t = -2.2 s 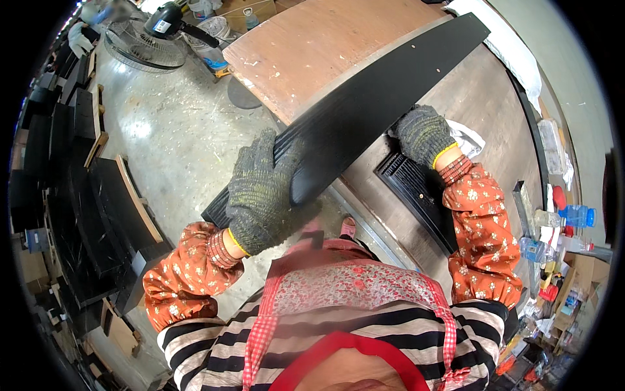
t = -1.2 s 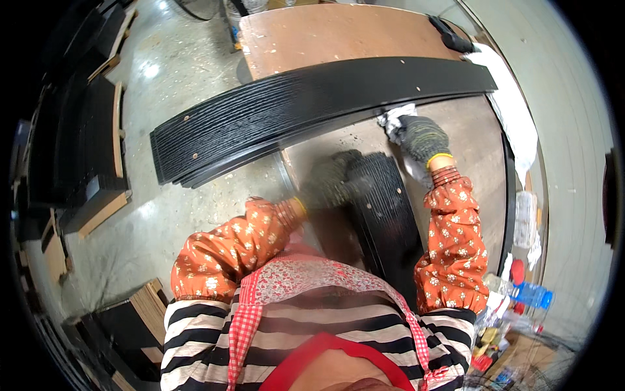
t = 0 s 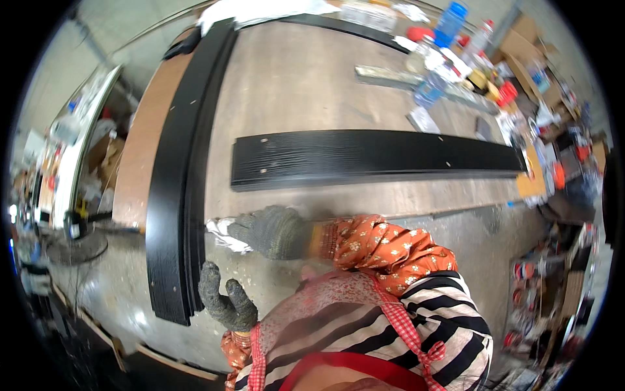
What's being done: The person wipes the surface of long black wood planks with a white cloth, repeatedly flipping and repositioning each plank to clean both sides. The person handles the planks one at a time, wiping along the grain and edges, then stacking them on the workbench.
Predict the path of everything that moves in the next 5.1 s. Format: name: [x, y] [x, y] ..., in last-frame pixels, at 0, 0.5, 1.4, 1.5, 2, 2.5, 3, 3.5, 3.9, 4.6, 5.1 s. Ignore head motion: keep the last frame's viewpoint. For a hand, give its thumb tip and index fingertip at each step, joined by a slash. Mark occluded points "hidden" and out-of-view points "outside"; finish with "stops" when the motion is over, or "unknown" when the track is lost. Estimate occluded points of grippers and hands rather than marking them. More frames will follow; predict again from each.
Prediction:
long black wood plank: [376, 154] [376, 154] [429, 166] [431, 167] [438, 163] [466, 158] [428, 155] [416, 155] [393, 155] [369, 169] [432, 150]
white wiping cloth: [230, 235] [508, 208] [532, 169] [516, 160] [542, 185] [532, 176] [489, 133] [338, 149] [396, 147] [259, 169] [445, 132]
whitish rectangular block: [423, 121] [423, 121] [423, 121] [423, 121] [424, 123] [442, 107] stops
left hand: [230, 283]/[213, 271] [367, 192]/[365, 165] [432, 181]/[442, 139] [432, 181]/[442, 139] [436, 159]/[430, 132] [470, 139]/[466, 128] [506, 171]/[505, 150] [381, 146]/[372, 142] [398, 150]/[394, 132] [255, 168]/[245, 149] [455, 140]/[447, 122]
right hand: [243, 243]/[235, 229] [515, 208]/[517, 206] [516, 175]/[527, 166] [504, 170]/[514, 159] [541, 180]/[543, 185] [531, 182]/[533, 181] [512, 159]/[510, 143] [492, 153]/[492, 141] [470, 151]/[473, 135] [482, 151]/[482, 141] [458, 158]/[464, 138]

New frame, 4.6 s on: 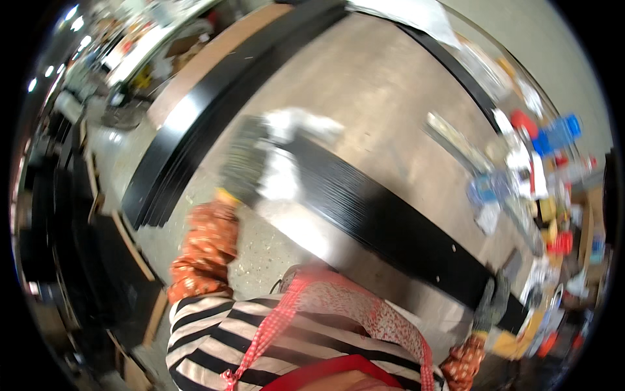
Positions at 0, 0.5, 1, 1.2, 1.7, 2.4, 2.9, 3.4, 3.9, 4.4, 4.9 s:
long black wood plank: [376, 220] [434, 254] [453, 269] [447, 266] [433, 261] [420, 251] [416, 247] [396, 236] [391, 252] [368, 247] [368, 247]
white wiping cloth: [281, 152] [467, 240] [521, 319] [542, 279] [522, 209] stops
left hand: [268, 151]/[268, 129] [468, 260]/[477, 235] [430, 290]/[471, 260] [428, 287]/[467, 257] [426, 288]/[466, 257] [428, 288]/[463, 258] [420, 284]/[458, 253] [383, 262]/[433, 234] [392, 275]/[441, 241] [458, 236]/[462, 210] [422, 168]/[411, 148]
right hand: [491, 284]/[500, 275] [457, 278]/[480, 263] [526, 313]/[536, 310] [549, 280]/[559, 274] [503, 271]/[518, 256] [487, 275]/[492, 267] [479, 293]/[489, 279] [513, 328]/[517, 324] [524, 295]/[525, 289] [523, 264]/[533, 242] [504, 214]/[514, 193]

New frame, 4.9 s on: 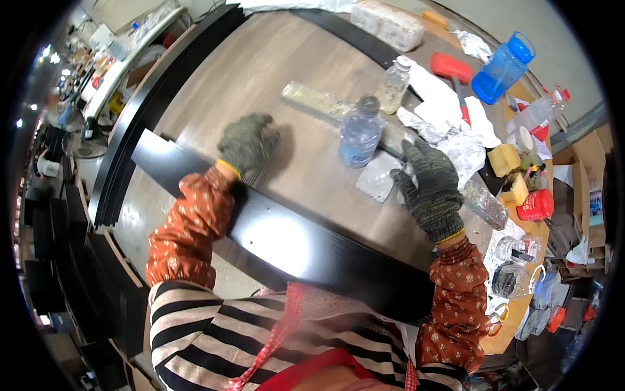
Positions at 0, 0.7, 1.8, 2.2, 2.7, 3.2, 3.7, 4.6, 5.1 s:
white wiping cloth: [457, 152] [457, 152] [457, 152] [457, 152] [457, 152] [457, 152] [457, 152] [436, 161] [399, 239]
small thin metal blade: [251, 150] [251, 150] [270, 152] [276, 153] [276, 167] [290, 161] [287, 158] hidden hidden
left hand: [276, 140]/[267, 123] [261, 141]/[263, 137] [268, 150]/[270, 141] [267, 162]/[270, 152] [283, 125]/[294, 115] [280, 149]/[289, 144] [277, 151]/[292, 145] [363, 167]/[378, 137] [344, 156]/[367, 131]
right hand: [397, 172]/[408, 140] [289, 160]/[288, 146] [285, 161]/[289, 158] [286, 167]/[287, 154] [285, 142]/[290, 129] [298, 172]/[302, 168] [293, 174]/[297, 169] [459, 147]/[474, 154] [450, 238]/[471, 192]

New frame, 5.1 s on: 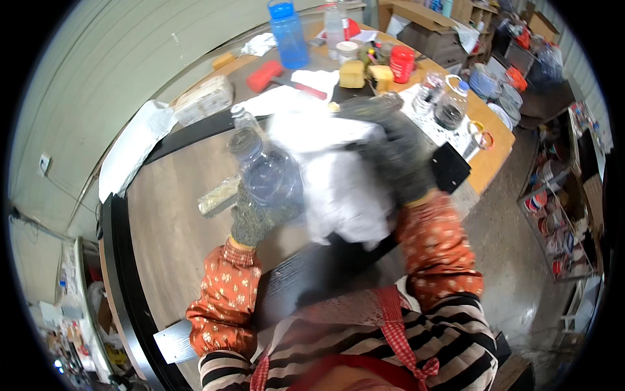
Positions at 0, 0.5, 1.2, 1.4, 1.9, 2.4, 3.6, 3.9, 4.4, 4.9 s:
long black wood plank: [317, 269] [317, 269] [317, 269] [317, 269] [317, 269] [362, 236] [362, 234] [364, 243] [356, 248] [324, 262]
white wiping cloth: [337, 176] [405, 217] [470, 204] [513, 175] [428, 183] [445, 176] [422, 195] [395, 211] [386, 203] [281, 316]
clear plastic bottle with blue label: [268, 173] [334, 185] [422, 167] [381, 126] [370, 136] stops
left hand: [275, 193]/[270, 166] [332, 216]/[308, 159] [391, 185]/[394, 137] [386, 142]/[369, 122] [373, 239]/[362, 189] [377, 259]/[361, 202] [373, 264]/[348, 206] [375, 262]/[354, 201] [412, 264]/[392, 208] [271, 322]/[257, 310]
right hand: [355, 142]/[338, 114] [423, 195]/[415, 175] [458, 180]/[450, 159] [522, 164]/[521, 149] [421, 192]/[421, 171] [423, 197]/[429, 176] [414, 195]/[414, 181] [412, 200]/[408, 185] [391, 239]/[373, 210] [421, 173]/[415, 156]

